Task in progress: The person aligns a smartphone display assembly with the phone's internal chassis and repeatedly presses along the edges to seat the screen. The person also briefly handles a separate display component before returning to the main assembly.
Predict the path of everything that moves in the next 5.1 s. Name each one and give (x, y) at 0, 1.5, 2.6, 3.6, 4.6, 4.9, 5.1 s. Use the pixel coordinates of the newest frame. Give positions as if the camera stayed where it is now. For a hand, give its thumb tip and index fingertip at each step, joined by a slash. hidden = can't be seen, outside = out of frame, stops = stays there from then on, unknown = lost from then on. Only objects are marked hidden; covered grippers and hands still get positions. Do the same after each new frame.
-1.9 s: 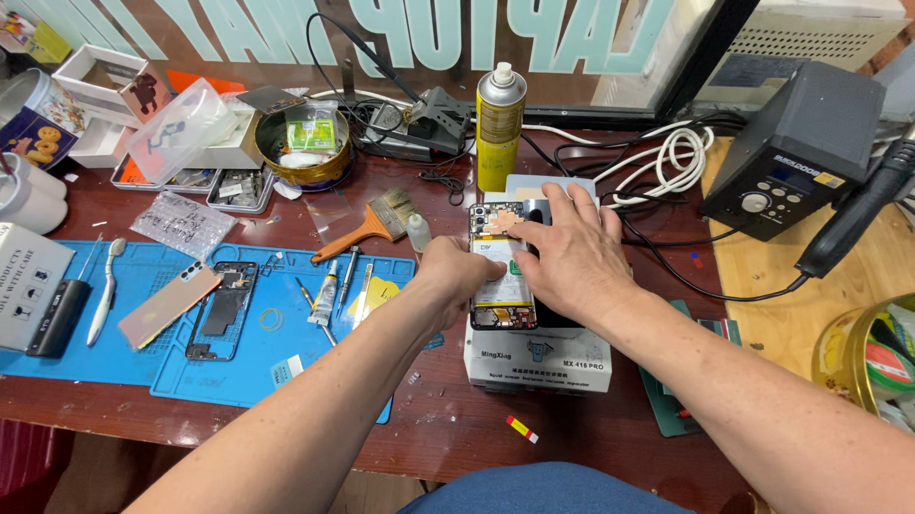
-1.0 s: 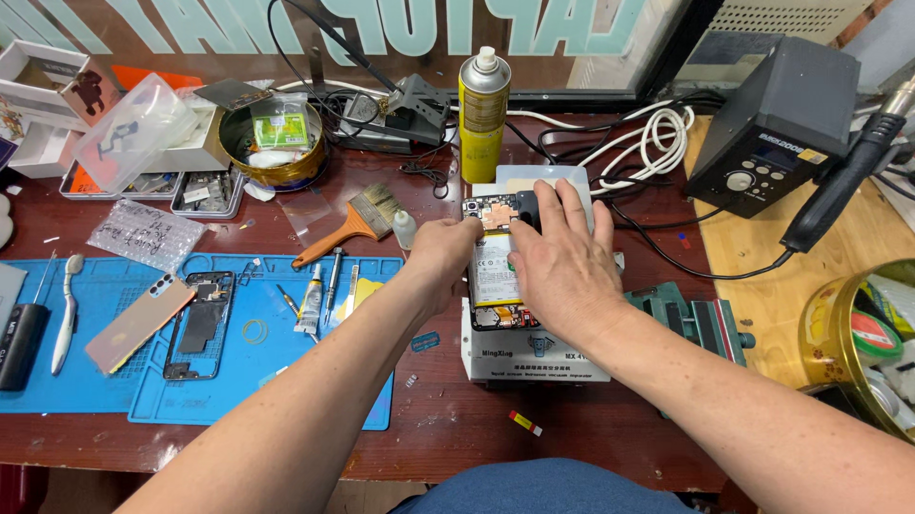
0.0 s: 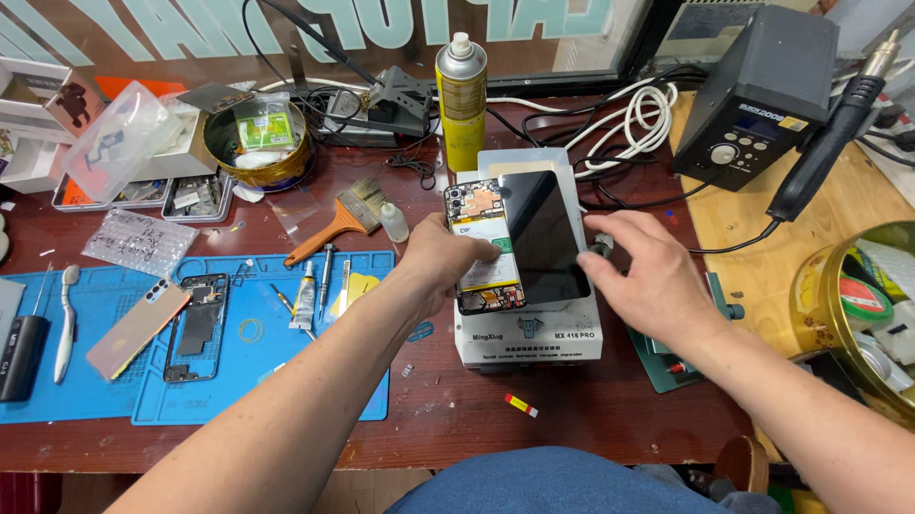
right hand: (584, 260)/(590, 220) (550, 314)/(577, 197) (550, 315)/(569, 195) (546, 312)/(554, 195) (557, 307)/(571, 198) (586, 250)/(583, 213) (591, 225)/(590, 221)

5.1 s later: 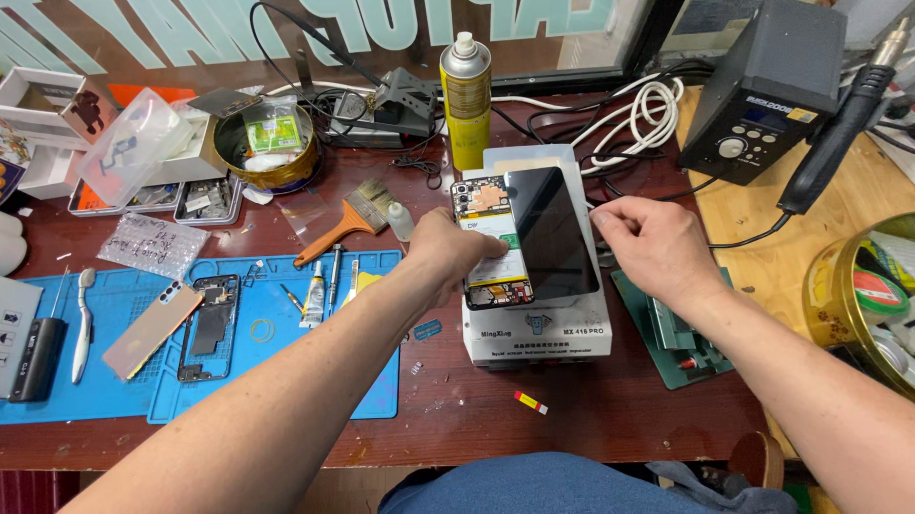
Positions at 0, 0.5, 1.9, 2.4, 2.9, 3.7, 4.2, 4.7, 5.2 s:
right hand: (601, 219)/(601, 215) (596, 230)/(589, 218) (593, 242)/(592, 235) (576, 212)/(564, 180) (569, 182)/(553, 164) (589, 240)/(571, 220) (637, 257)/(622, 239) (624, 264)/(613, 244) (613, 266)/(615, 265)

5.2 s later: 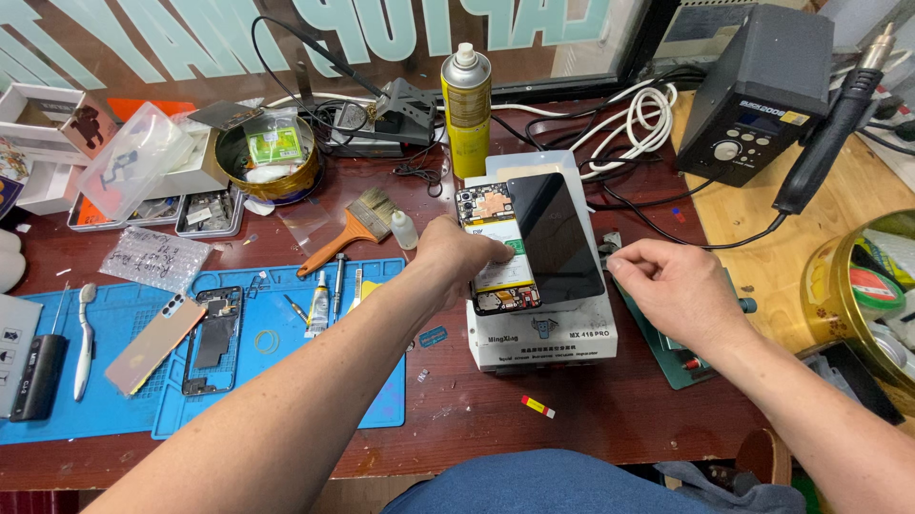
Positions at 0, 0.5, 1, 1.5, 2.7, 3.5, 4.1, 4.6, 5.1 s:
right hand: (614, 266)/(616, 266) (614, 267)/(616, 265) (615, 268)/(617, 268) (617, 274)/(619, 274) (563, 310)/(602, 214) (559, 310)/(599, 213) (561, 309)/(602, 215) (563, 308)/(599, 214) (565, 309)/(592, 210)

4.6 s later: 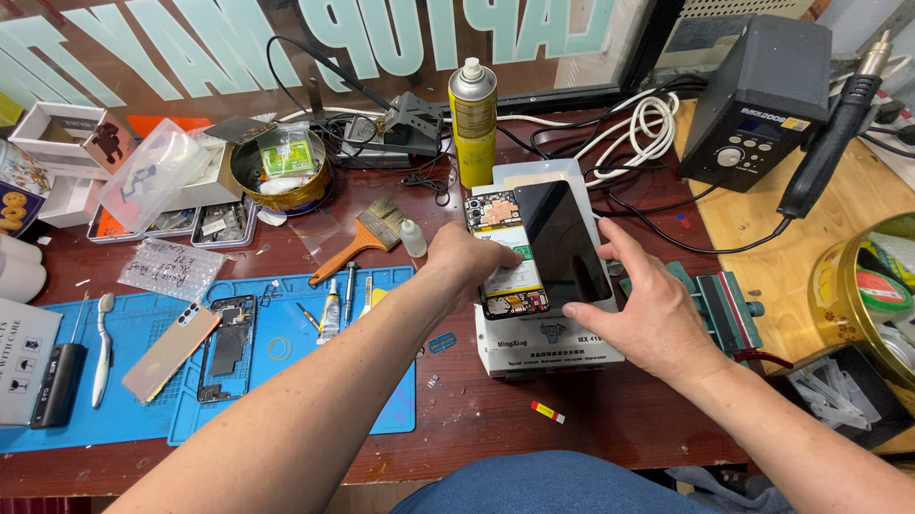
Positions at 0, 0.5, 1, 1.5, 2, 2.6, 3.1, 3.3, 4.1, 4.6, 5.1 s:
right hand: (570, 313)/(604, 220) (572, 313)/(597, 215) (574, 313)/(598, 219) (573, 311)/(599, 221) (572, 312)/(600, 221) (572, 310)/(598, 220) (574, 310)/(597, 219) (575, 310)/(595, 215) (575, 314)/(587, 211) (574, 314)/(593, 213) (573, 314)/(596, 219)

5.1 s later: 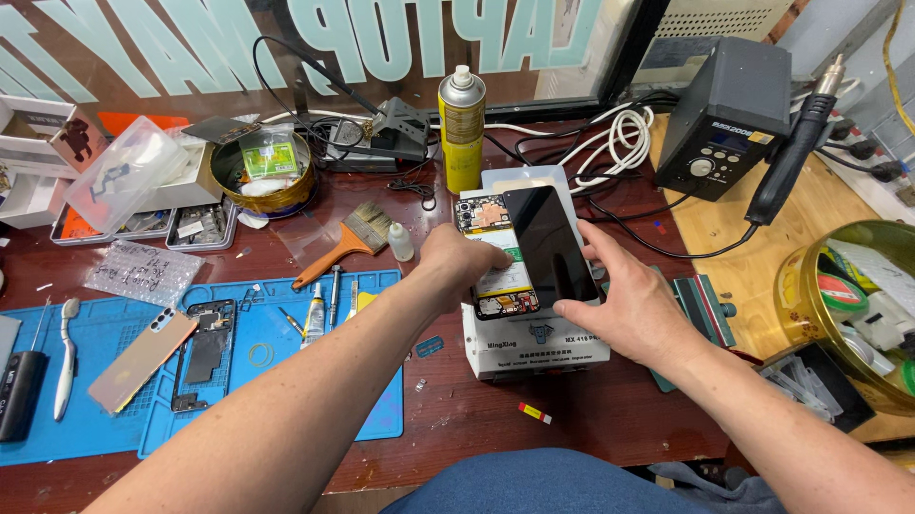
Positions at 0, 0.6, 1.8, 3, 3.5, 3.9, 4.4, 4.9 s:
right hand: (560, 312)/(581, 220) (563, 310)/(580, 215) (563, 268)/(541, 244) (522, 242)/(498, 219) (519, 241)/(503, 213) (523, 245)/(502, 212) (532, 251)/(505, 218) (578, 290)/(576, 281)

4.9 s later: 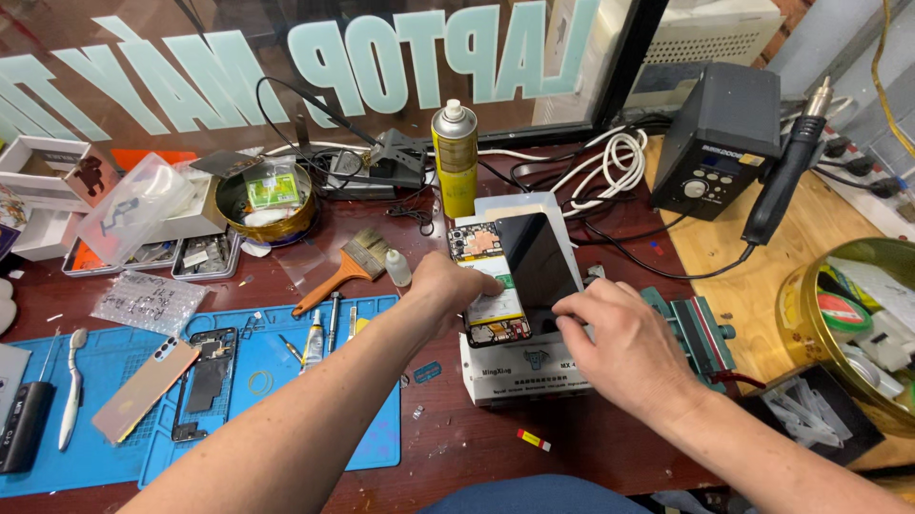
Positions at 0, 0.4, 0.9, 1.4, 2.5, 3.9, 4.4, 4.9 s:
right hand: (564, 322)/(563, 313) (606, 289)/(602, 282) (573, 304)/(566, 273) (593, 273)/(586, 254) (591, 275)/(589, 251) (601, 296)/(596, 274) (600, 305)/(595, 281) (597, 306)/(592, 282)

